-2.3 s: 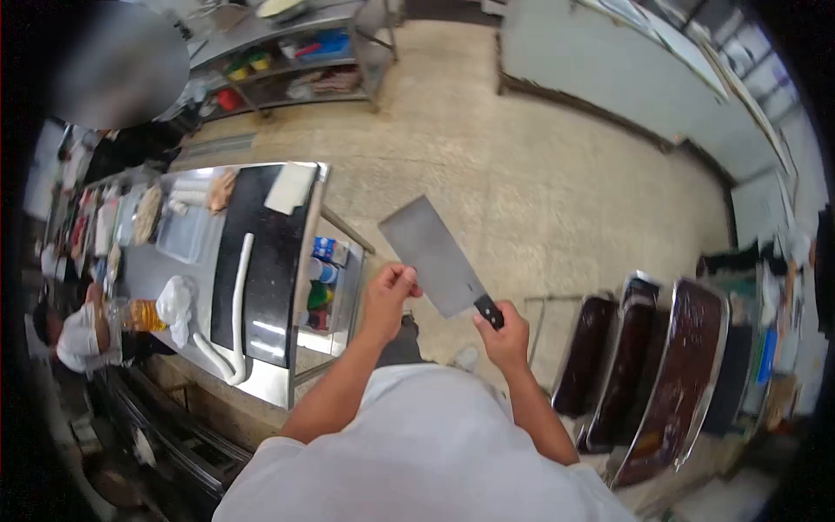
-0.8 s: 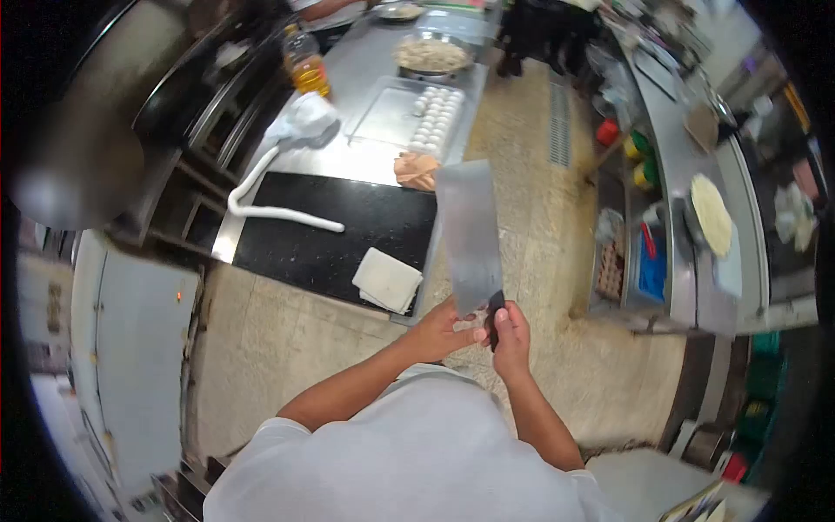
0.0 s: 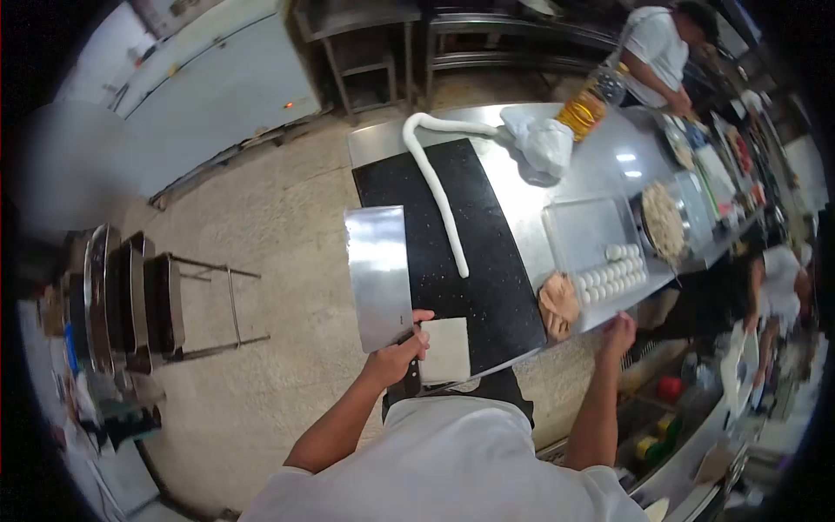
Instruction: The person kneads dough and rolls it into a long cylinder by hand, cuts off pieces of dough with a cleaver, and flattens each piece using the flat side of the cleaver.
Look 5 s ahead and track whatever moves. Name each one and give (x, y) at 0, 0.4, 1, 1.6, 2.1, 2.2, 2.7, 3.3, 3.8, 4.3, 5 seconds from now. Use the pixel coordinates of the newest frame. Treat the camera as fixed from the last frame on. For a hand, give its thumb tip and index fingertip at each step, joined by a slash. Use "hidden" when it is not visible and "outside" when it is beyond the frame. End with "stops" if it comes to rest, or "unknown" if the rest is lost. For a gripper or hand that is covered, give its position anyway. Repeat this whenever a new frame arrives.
black-handled cleaver: (382, 284) (469, 306) (546, 280) (514, 298) (453, 310) (433, 306) (354, 311) (257, 335) (220, 313) (213, 245) (257, 131)
steel-handled cleaver: hidden hidden (651, 266) (643, 272) (653, 274) (667, 279) (601, 339) (285, 260) (244, 256) (234, 199) (298, 97)
left hand: (424, 334)/(427, 318) (522, 335)/(509, 320) (581, 314)/(566, 301) (552, 328)/(539, 313) (494, 341)/(491, 326) (471, 344)/(469, 329) (393, 360)/(398, 340) (271, 383)/(285, 364) (226, 344)/(242, 331) (217, 266)/(232, 257) (252, 152)/(268, 150)
right hand: (619, 312)/(618, 311) (662, 259)/(662, 255) (655, 277)/(658, 273) (655, 268)/(660, 264) (650, 293)/(647, 291) (655, 305)/(656, 298) (618, 333)/(611, 313) (295, 293)/(300, 282) (257, 271)/(264, 258) (246, 198)/(252, 195) (293, 113)/(300, 114)

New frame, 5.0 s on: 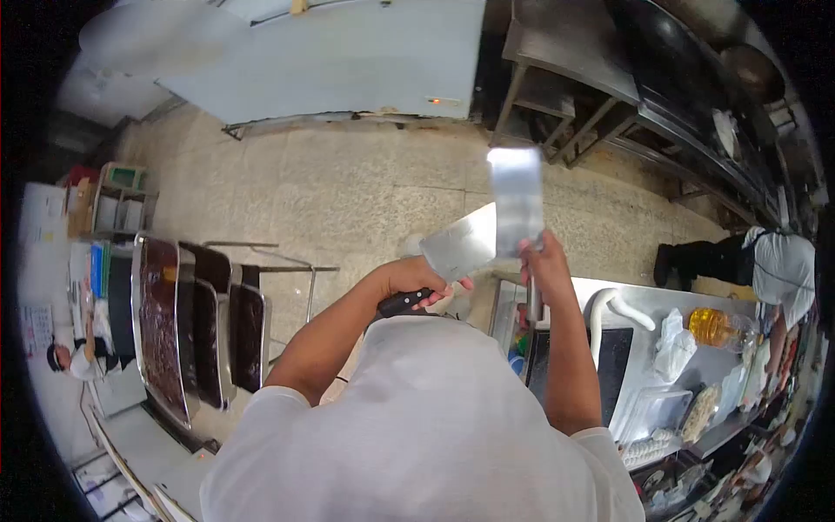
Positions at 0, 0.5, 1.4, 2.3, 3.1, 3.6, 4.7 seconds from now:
black-handled cleaver: (457, 248) (509, 177) (512, 165) (524, 212) (511, 201) (507, 161) (464, 93)
steel-handled cleaver: (518, 210) (608, 197) (575, 190) (572, 219) (534, 211) (605, 208) (550, 94)
left hand: (451, 292)/(466, 287) (453, 179)/(472, 171) (467, 139)/(479, 138) (488, 183)/(499, 183) (481, 193)/(491, 185) (479, 186)/(494, 175) (436, 112)/(454, 118)
right hand: (512, 246)/(516, 244) (588, 219)/(593, 222) (557, 216)/(570, 223) (563, 253)/(575, 252) (531, 240)/(542, 235) (580, 226)/(586, 232) (536, 104)/(541, 110)

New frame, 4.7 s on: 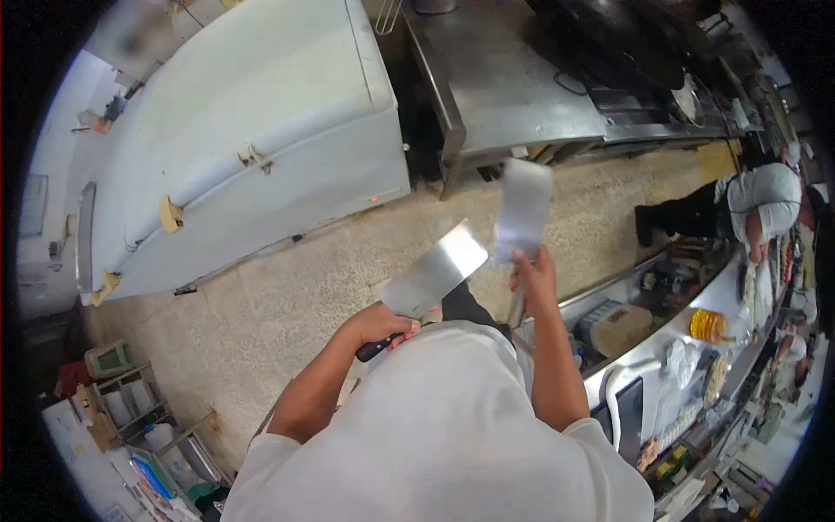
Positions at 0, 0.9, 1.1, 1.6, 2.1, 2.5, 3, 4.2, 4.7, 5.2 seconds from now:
black-handled cleaver: (429, 275) (460, 190) (487, 204) (518, 325) (529, 428) (486, 457) (418, 451) (427, 467) (549, 466) (605, 431)
steel-handled cleaver: (523, 218) (566, 140) (578, 208) (573, 370) (536, 489) (456, 504) (305, 458) (275, 456) (275, 456) hidden
left hand: (416, 330)/(434, 313) (451, 247)/(458, 229) (462, 258)/(475, 241) (471, 357)/(489, 343) (488, 432)/(500, 424) (470, 437)/(468, 437) (410, 427)/(408, 424) (397, 452)/(404, 451) (522, 460)/(523, 461) (578, 444)/(582, 435)
right hand: (514, 251)/(520, 249) (532, 223)/(543, 220) (531, 282)/(543, 281) (496, 400)/(507, 401) (467, 467)/(469, 471) (413, 452)/(410, 456) (303, 402)/(299, 402) (287, 397)/(287, 385) (434, 472)/(429, 466) (601, 475)/(600, 475)

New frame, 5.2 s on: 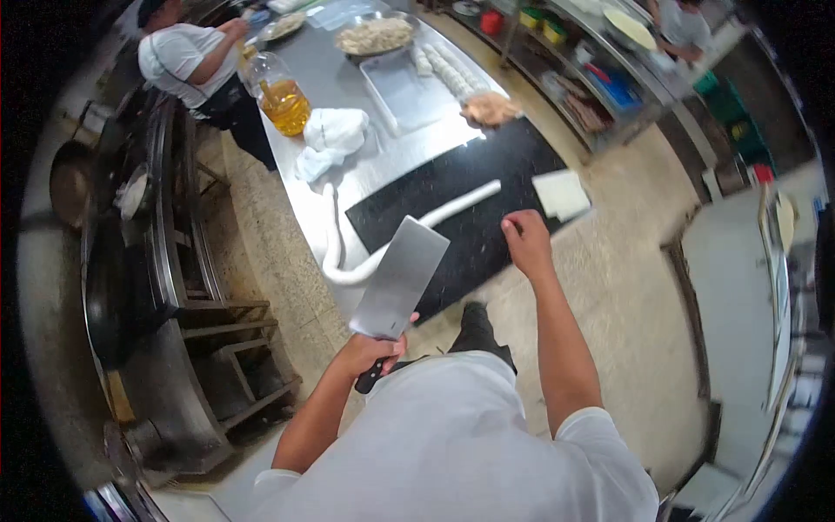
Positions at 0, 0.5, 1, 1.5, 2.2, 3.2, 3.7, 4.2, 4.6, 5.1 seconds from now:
black-handled cleaver: (397, 286) (436, 223) (406, 286) (340, 399) (280, 352) (391, 240) (360, 249) (349, 242) (369, 289) (543, 248)
orange cloth: (491, 108) (482, 109) (397, 195) (308, 336) (324, 366) (482, 178) (482, 115) stops
left hand: (400, 350)/(412, 316) (473, 275)/(457, 251) (441, 315)/(444, 299) (358, 443)/(360, 447) (335, 408)/(325, 386) (419, 269)/(423, 268) (389, 275)/(400, 273) (363, 297)/(355, 312) (351, 302)/(342, 315) (377, 297)/(386, 297)
right hand: (506, 222)/(509, 218) (478, 111)/(482, 100) (423, 224)/(406, 194) (297, 331)/(307, 319) (315, 378)/(312, 366) (500, 173)/(494, 145) (471, 159)/(471, 164) (407, 309)/(395, 285) (433, 344)/(425, 321) (565, 296)/(560, 296)

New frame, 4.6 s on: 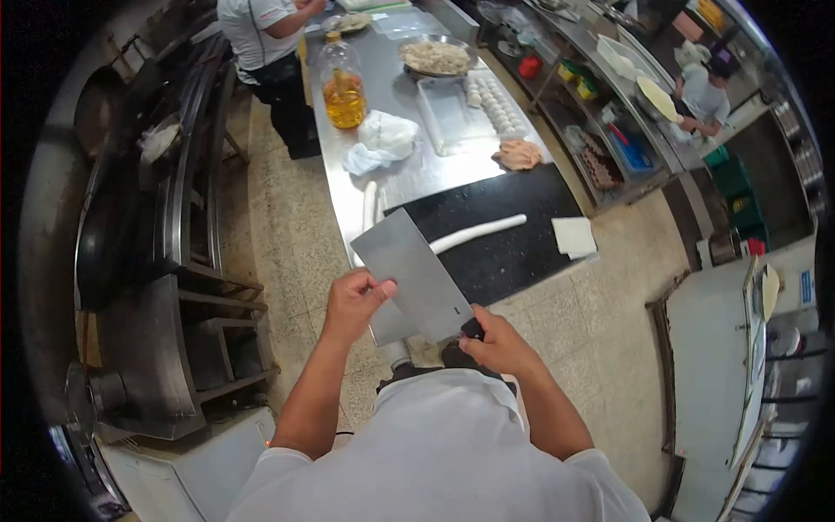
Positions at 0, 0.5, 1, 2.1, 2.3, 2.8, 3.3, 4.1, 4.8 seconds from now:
black-handled cleaver: (414, 281) (559, 276) (630, 239) (557, 270) (492, 281) (471, 299) (607, 287) (504, 295) (499, 298)
long white dough rope: (450, 240) (450, 240) (450, 240) (401, 236) (399, 241) (405, 229) stops
small white dough piece: hidden hidden hidden hidden hidden (426, 260) (447, 272) (479, 290) (479, 290)
left hand: (393, 289)/(381, 300) (423, 288)/(427, 291) (526, 284)/(528, 274) (435, 271)/(426, 258) (436, 270)/(432, 258) (426, 264)/(414, 270) (511, 291)/(515, 262) (516, 286)/(528, 263) (515, 295)/(533, 279)
right hand: (462, 339)/(458, 318) (571, 319)/(566, 320) (623, 268)/(617, 275) (555, 302)/(553, 305) (514, 321)/(515, 317) (497, 333)/(499, 330) (604, 316)/(596, 318) (513, 298)/(513, 305) (498, 323)/(509, 316)

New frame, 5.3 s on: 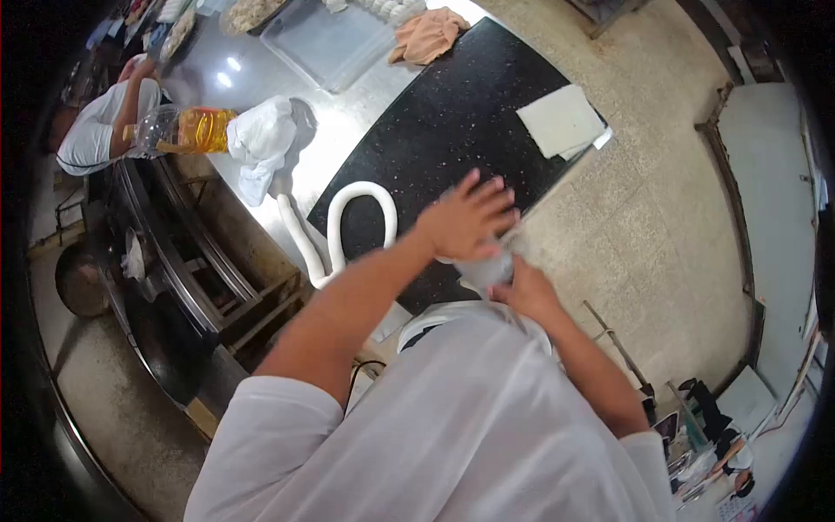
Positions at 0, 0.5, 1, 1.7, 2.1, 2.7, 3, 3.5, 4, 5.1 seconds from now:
black-handled cleaver: (483, 258) (484, 262) (491, 259) (486, 247) (480, 261) (499, 266) (511, 274) (458, 256) (568, 222) (445, 275)
small white dough piece: (446, 256) (446, 256) (446, 256) (446, 256) (449, 250) (453, 241) (451, 242) (395, 269) (500, 64) (475, 71)
left hand: (495, 251)/(511, 216) (501, 258)/(516, 221) (506, 248)/(515, 212) (500, 241)/(511, 200) (495, 265)/(514, 226) (496, 202)/(475, 182) (464, 223)/(456, 206) (384, 262)/(377, 247) (470, 51)/(464, 46) (490, 253)/(475, 263)
right hand: (490, 292)/(513, 266) (490, 299)/(514, 267) (500, 288)/(519, 257) (495, 277)/(517, 252) (487, 290)/(506, 263) (496, 308)/(520, 294) (517, 318)/(532, 312) (496, 273)/(502, 247) (599, 254)/(599, 243) (500, 287)/(498, 263)

